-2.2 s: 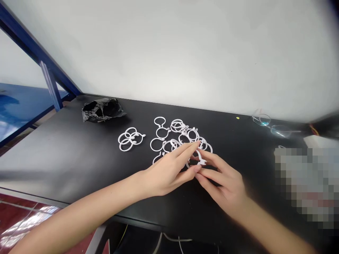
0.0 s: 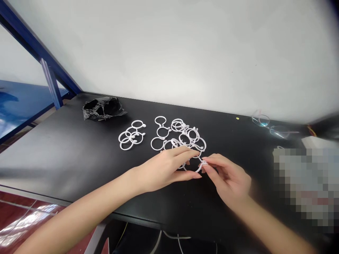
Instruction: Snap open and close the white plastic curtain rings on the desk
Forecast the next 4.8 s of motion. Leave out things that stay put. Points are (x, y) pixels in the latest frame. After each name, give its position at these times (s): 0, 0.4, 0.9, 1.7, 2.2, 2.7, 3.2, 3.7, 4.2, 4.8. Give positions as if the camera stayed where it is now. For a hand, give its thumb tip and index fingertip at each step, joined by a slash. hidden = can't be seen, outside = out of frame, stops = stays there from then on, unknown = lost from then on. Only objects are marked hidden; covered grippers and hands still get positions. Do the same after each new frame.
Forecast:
white plastic curtain ring: (194, 164) (191, 166) (165, 151) (135, 133) (135, 133) (135, 133) (135, 133) (135, 133) (135, 133) hidden
white plastic curtain ring: (195, 151) (195, 151) (195, 150) (196, 160) (191, 165) (138, 127) (138, 129) (138, 129) (138, 129) hidden
white plastic curtain ring: (200, 145) (200, 145) (200, 145) (200, 145) (200, 145) (205, 146) (198, 156) (191, 163) (167, 148) (133, 133)
left hand: (199, 178)/(203, 156) (197, 180)/(201, 164) (141, 131)/(138, 132) (199, 175)/(205, 147) (198, 180)/(200, 161) (143, 127)/(139, 122) (189, 161)/(190, 135) (195, 175)/(204, 157) (178, 151)/(182, 140) (143, 134)/(138, 123)
right hand: (206, 167)/(203, 161) (203, 170)/(201, 169) (205, 152)/(203, 153) (210, 167)/(210, 168) (204, 173)/(200, 173) (205, 154)/(203, 150) (204, 166)/(208, 150) (202, 168)/(198, 162) (201, 167)/(202, 150) (194, 164)/(189, 162)

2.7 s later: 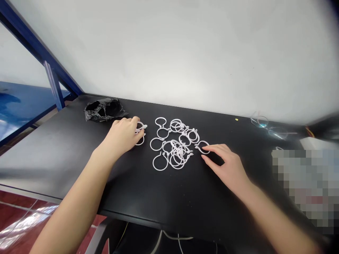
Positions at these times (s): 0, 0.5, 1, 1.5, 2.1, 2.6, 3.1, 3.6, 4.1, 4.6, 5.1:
white plastic curtain ring: (204, 147) (198, 157) (190, 163) (167, 148) (133, 134) stops
white plastic curtain ring: hidden hidden hidden hidden (184, 154) (183, 155) (199, 154) (192, 158) (189, 162) (150, 149) (120, 139)
left hand: (144, 128)/(140, 123) (188, 161)/(190, 136) (194, 175)/(203, 157) (178, 152)/(182, 141) (144, 135)/(138, 124) (150, 142)/(149, 130) (132, 141)/(133, 136) (191, 168)/(194, 141) (192, 175)/(196, 160) (141, 129)/(141, 120) (169, 142)/(173, 130)
right hand: (205, 155)/(202, 151) (203, 166)/(207, 151) (202, 169)/(197, 163) (200, 167)/(202, 150) (194, 164)/(188, 163) (192, 162)/(189, 159) (207, 156)/(208, 152) (206, 163)/(203, 158) (200, 167)/(198, 167) (187, 170)/(182, 156) (192, 167)/(188, 149)

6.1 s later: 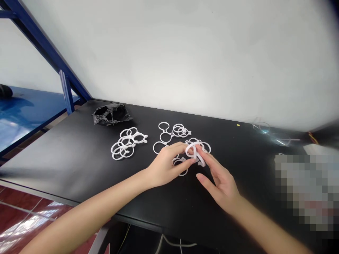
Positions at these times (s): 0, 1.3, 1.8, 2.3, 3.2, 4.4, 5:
white plastic curtain ring: (193, 150) (203, 157) (203, 171) (201, 172) (192, 167) (190, 170) (144, 138)
white plastic curtain ring: (198, 156) (176, 145) (174, 145) (179, 145) stops
left hand: (193, 160)/(198, 157) (180, 147)/(172, 146) (179, 149)/(179, 146) (202, 181)/(201, 161) (188, 160)/(194, 160) (194, 166)/(192, 166) (156, 143)/(154, 137)
right hand: (198, 174)/(199, 150) (205, 158)/(206, 153) (203, 161)/(204, 160) (201, 161)/(203, 162) (199, 174)/(198, 165) (199, 174)/(195, 169) (203, 168)/(200, 157)

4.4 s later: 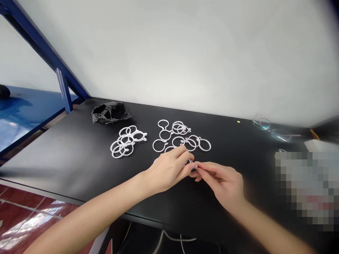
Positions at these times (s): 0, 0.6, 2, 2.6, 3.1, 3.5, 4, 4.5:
white plastic curtain ring: (190, 167) (143, 136) (137, 135) stops
white plastic curtain ring: (184, 162) (184, 162) (194, 164) (193, 162) (191, 163) (151, 130) (144, 141) (144, 141)
white plastic curtain ring: (178, 166) (178, 166) hidden hidden hidden (193, 164) (192, 163) (189, 173)
left hand: (194, 163)/(192, 164) (155, 141)/(153, 135) (192, 169)/(191, 146) (197, 177)/(199, 151) (197, 175)/(196, 159) (154, 134)/(153, 127) (158, 135)/(155, 128) (191, 159)/(180, 178)
right hand: (199, 171)/(195, 166) (203, 165)/(200, 154) (201, 160)/(200, 161) (201, 171)/(196, 162) (202, 171)/(198, 167) (196, 168)/(195, 164) (196, 172)/(195, 177) (196, 185)/(196, 178)

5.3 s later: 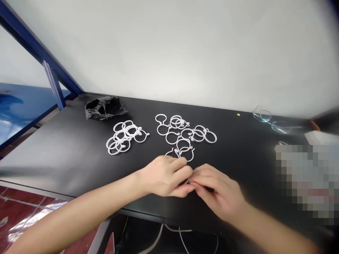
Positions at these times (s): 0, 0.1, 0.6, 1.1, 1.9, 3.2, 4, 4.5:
white plastic curtain ring: (185, 181) (178, 160) (145, 135) (152, 145) hidden hidden hidden hidden
white plastic curtain ring: (172, 158) (172, 161) (176, 175) (188, 166) (163, 145) hidden hidden hidden
white plastic curtain ring: (163, 129) (163, 129) (163, 129) (163, 129) (163, 129) (193, 162) (178, 161) hidden
left hand: (194, 184)/(184, 175) (186, 163)/(176, 157) (157, 137)/(153, 133) (185, 159)/(196, 159) (177, 156)/(172, 147) (190, 169)/(191, 173) (184, 164)/(173, 159) (148, 138)/(144, 135)
right hand: (196, 182)/(189, 179) (191, 178)/(186, 167) (183, 185)/(177, 190) (194, 174)/(192, 169) (202, 165)/(200, 151) (202, 158)/(199, 153) (198, 175)/(196, 163) (195, 156)/(190, 153)

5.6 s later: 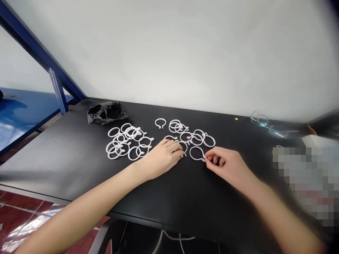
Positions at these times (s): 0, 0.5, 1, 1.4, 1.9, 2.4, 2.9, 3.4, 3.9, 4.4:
white plastic curtain ring: (169, 141) (169, 141) (169, 141) (169, 141) (169, 141) (169, 141) (169, 141) (169, 141) (169, 141) (176, 146)
white plastic curtain ring: (197, 153) (189, 167) (181, 166) (183, 166) (178, 160) (138, 139) stops
white plastic curtain ring: (180, 148) (179, 148) (179, 148) (179, 148) (179, 148) (184, 159) (181, 162) (157, 141) (143, 142) hidden
left hand: (181, 156)/(183, 157) (194, 177)/(199, 157) (196, 165)/(195, 167) (196, 174)/(193, 165) (188, 164)/(181, 159) (152, 140)/(145, 138) (188, 172)/(193, 158) (167, 146)/(167, 140) (150, 137)/(148, 129) (178, 153)/(176, 155)
right hand: (206, 160)/(205, 162) (199, 169)/(196, 171) (193, 172)/(191, 166) (192, 172)/(194, 174) (189, 176)/(187, 163) (194, 165)/(188, 163) (194, 167)/(189, 164) (193, 166)/(194, 150) (199, 163)/(195, 156) (198, 163)/(195, 155)

